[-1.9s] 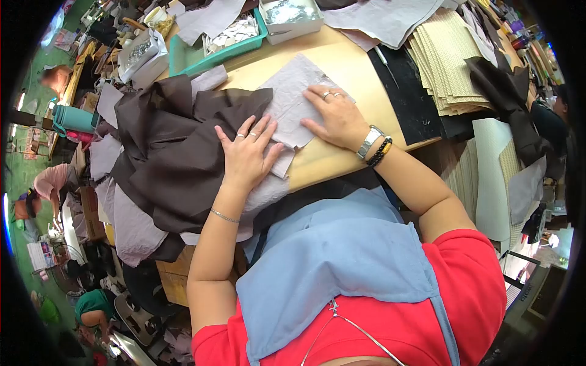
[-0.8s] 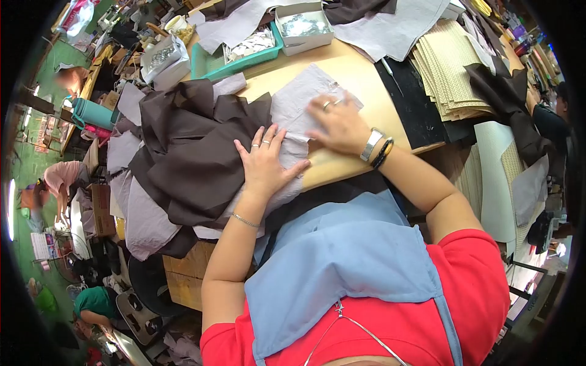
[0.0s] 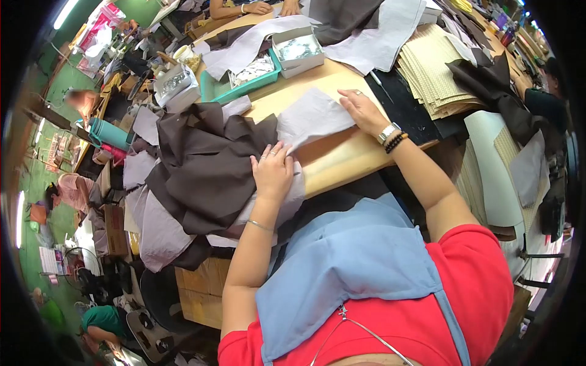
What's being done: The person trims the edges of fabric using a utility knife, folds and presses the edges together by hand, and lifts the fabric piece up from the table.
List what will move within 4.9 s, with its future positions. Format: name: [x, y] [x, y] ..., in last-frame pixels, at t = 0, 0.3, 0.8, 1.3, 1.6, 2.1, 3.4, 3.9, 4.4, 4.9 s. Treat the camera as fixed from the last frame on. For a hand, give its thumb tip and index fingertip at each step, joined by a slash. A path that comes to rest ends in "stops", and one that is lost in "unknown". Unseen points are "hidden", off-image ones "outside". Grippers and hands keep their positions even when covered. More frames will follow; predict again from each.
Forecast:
lavender and dark brown sewn fabric piece: [249, 165] [267, 155] [267, 156] [269, 154] [266, 157] [266, 156] [482, 32] [495, 90] [480, 84] [480, 84]
left hand: [289, 157]/[288, 144] [264, 135]/[284, 129] [271, 142]/[290, 133] [295, 146]/[292, 140] [289, 145]/[290, 142] [300, 152]/[296, 144] [180, 361]/outside outside unknown
right hand: [341, 99]/[338, 91] [364, 91]/[354, 82] [317, 158]/[319, 106] [311, 150]/[308, 118] [305, 147]/[302, 119] [307, 147]/[304, 126] [512, 51]/[514, 46] [499, 139]/[513, 116] [393, 111]/[392, 86] [332, 136]/[329, 118]

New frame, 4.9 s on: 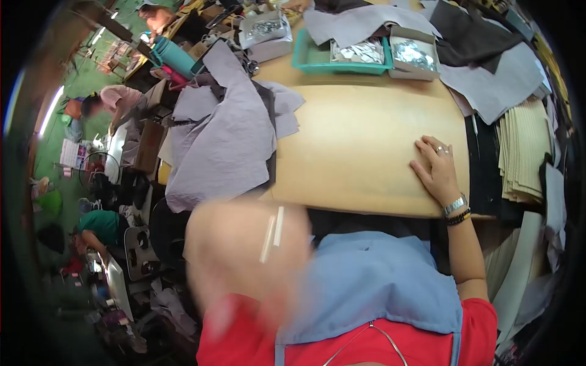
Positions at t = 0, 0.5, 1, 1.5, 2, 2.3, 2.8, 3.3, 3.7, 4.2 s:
lavender and dark brown sewn fabric piece: [229, 137] [226, 142] [228, 146] [300, 137] [328, 156] [331, 155] [334, 156] [346, 167] [336, 175] [372, 150]
left hand: [236, 221]/[305, 147] [264, 117]/[259, 119] [267, 126]/[260, 125] [374, 147]/[374, 142] [380, 205]/[378, 187] [384, 160]/[379, 145] [382, 174]/[381, 175] [314, 130]/[332, 125] [410, 216]/[409, 186] [283, 107]/[301, 90]
right hand: [414, 164]/[419, 144] [413, 164]/[418, 144] [413, 164]/[418, 144] [412, 167]/[417, 147] [396, 173]/[402, 160] [381, 184]/[388, 179] [392, 161]/[395, 169] [419, 158]/[423, 164] [400, 183]/[384, 164] [450, 123]/[456, 106]

